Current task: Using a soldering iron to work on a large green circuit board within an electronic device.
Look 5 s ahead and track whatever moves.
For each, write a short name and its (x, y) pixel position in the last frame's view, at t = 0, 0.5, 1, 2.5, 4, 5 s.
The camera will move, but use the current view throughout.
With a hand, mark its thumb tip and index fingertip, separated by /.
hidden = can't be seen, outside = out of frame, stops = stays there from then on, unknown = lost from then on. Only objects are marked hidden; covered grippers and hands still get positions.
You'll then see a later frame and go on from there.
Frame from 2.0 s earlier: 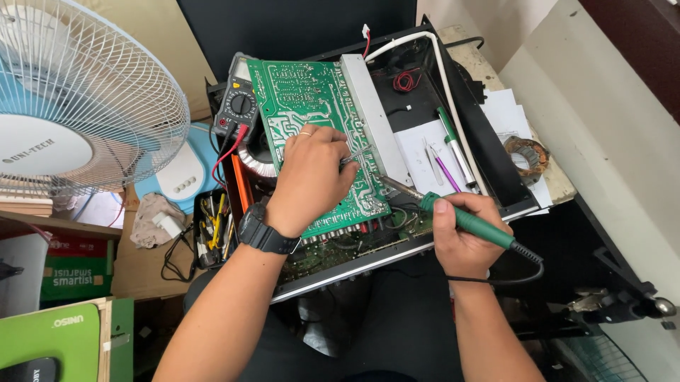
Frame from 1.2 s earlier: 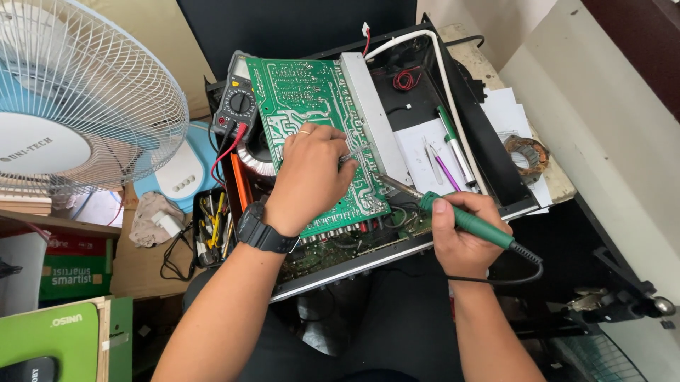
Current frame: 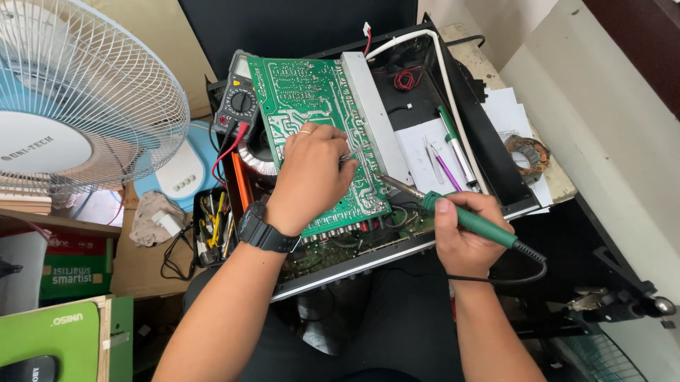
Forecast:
green-handled soldering iron: (448, 209) (447, 208) (448, 208) (452, 210) (445, 212) (530, 205)
piece of solder wire: (352, 157) (352, 158) (352, 157) (275, 215) (296, 232) (393, 145)
left hand: (351, 165)/(346, 159) (351, 165)/(346, 160) (351, 165)/(346, 160) (285, 229)/(293, 222) (304, 243)/(305, 233) (372, 155)/(373, 161)
right hand: (444, 194)/(450, 196) (444, 194)/(449, 196) (444, 195)/(450, 197) (452, 202)/(457, 202) (442, 203)/(448, 201) (542, 210)/(544, 202)

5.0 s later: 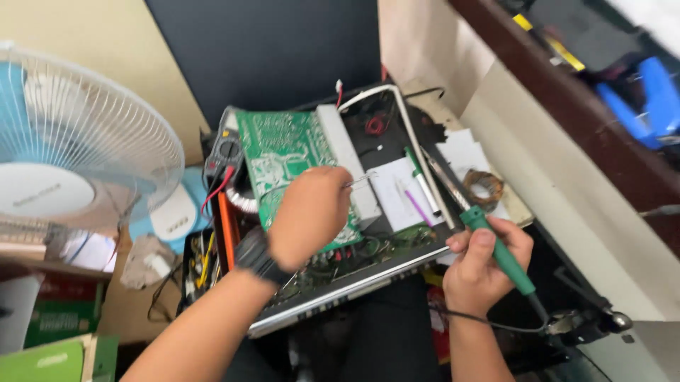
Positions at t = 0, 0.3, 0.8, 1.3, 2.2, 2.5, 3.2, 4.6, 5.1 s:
green-handled soldering iron: (479, 227) (506, 233) (514, 236) (528, 240) (438, 220) (411, 223) (421, 208) (414, 241) (416, 244)
green and silver desoldering pump: (422, 181) (422, 181) (422, 181) (414, 184) (296, 188) (295, 205) (297, 251) (274, 192) (286, 150)
piece of solder wire: (358, 180) hidden hidden hidden (384, 191) stops
left hand: (343, 190)/(344, 195) (371, 175)/(374, 187) (405, 174)/(410, 183) (417, 194)/(427, 197) (248, 201)/(299, 175) (282, 234)/(294, 190) (303, 235)/(331, 214) (299, 191)/(284, 159) (294, 145)/(298, 138)
right hand: (488, 231)/(492, 224) (515, 239)/(520, 232) (518, 244)/(525, 235) (533, 251)/(541, 242) (442, 232)/(446, 220) (413, 233)/(418, 218) (426, 210)/(430, 203) (415, 243)/(424, 234) (416, 239)/(423, 239)

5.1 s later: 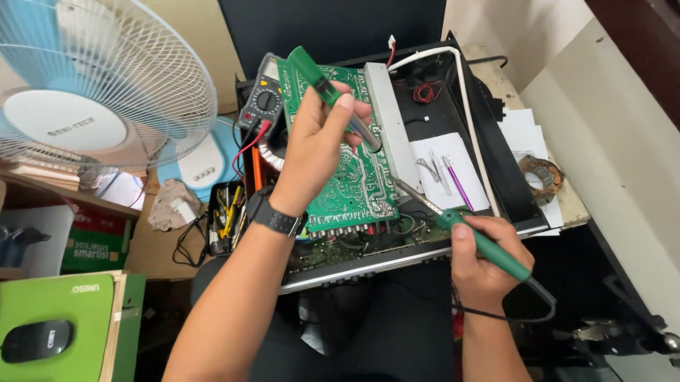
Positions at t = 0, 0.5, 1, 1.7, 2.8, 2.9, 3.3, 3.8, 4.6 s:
green-handled soldering iron: (459, 225) (445, 222) (440, 220) stops
green and silver desoldering pump: (336, 102) (342, 112) (347, 118) (349, 119) (352, 122) (352, 122) (351, 122) (354, 122) (361, 131)
left hand: (344, 98)/(347, 91) (356, 117)/(354, 110) (361, 125)/(357, 119) (362, 128)/(361, 121) (363, 130)/(362, 123) (364, 129)/(363, 124) (364, 130)/(362, 124) (366, 131)/(363, 125) (371, 134)/(372, 130)
right hand: (460, 220)/(467, 220) (447, 218)/(455, 220) (442, 216)/(449, 217) stops

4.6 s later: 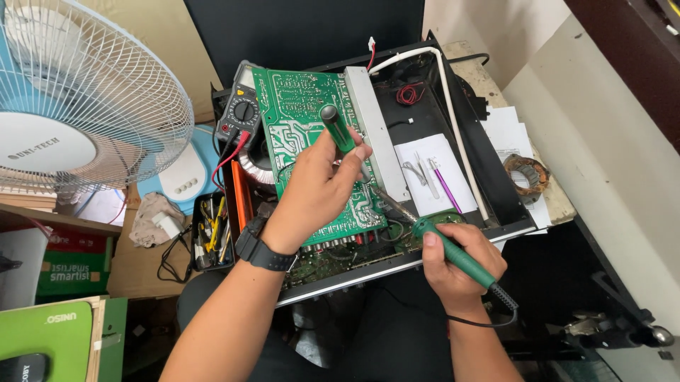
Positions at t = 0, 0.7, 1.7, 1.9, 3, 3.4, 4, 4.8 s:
green-handled soldering iron: (432, 233) (440, 236) (454, 237) (454, 235) (453, 225) (456, 225) (455, 223) (441, 230)
green and silver desoldering pump: (346, 146) (296, 129) (285, 194) (302, 220) (295, 276) (318, 284) (306, 268) (310, 115)
left hand: (357, 149)/(358, 144) (283, 113)/(309, 97) (258, 159)/(276, 199) (282, 174)/(298, 228) (290, 251)/(305, 288) (323, 268)/(348, 264) (299, 230)/(308, 243) (340, 124)/(326, 93)
right hand: (431, 229)/(439, 229) (442, 234)/(450, 231) (458, 237)/(461, 227) (458, 234)/(463, 225) (460, 220)/(461, 216) (462, 221)/(463, 216) (465, 219)/(466, 214) (445, 230)/(451, 221)

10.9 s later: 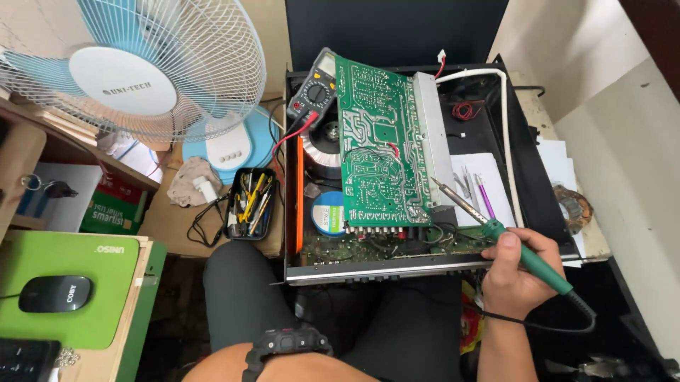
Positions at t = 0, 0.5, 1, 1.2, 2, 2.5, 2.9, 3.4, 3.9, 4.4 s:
green-handled soldering iron: (500, 236) (501, 235) (530, 242) (583, 261) (644, 290) (633, 291) (635, 295) (631, 296) (563, 223) (502, 204)
green and silver desoldering pump: hidden hidden hidden (485, 134) (483, 168) (496, 172) stops
piece of solder wire: (463, 185) (463, 185) (463, 185) (463, 185) (463, 185) hidden hidden hidden (485, 190) (450, 205)
right hand: (510, 233)/(510, 230) (511, 232)/(512, 229) (547, 247)/(543, 243) (603, 276)/(599, 267) (666, 307)/(654, 294) (653, 307)/(639, 296) (657, 312)/(645, 301) (652, 314)/(640, 303) (513, 239)/(540, 223) (469, 215)/(485, 212)

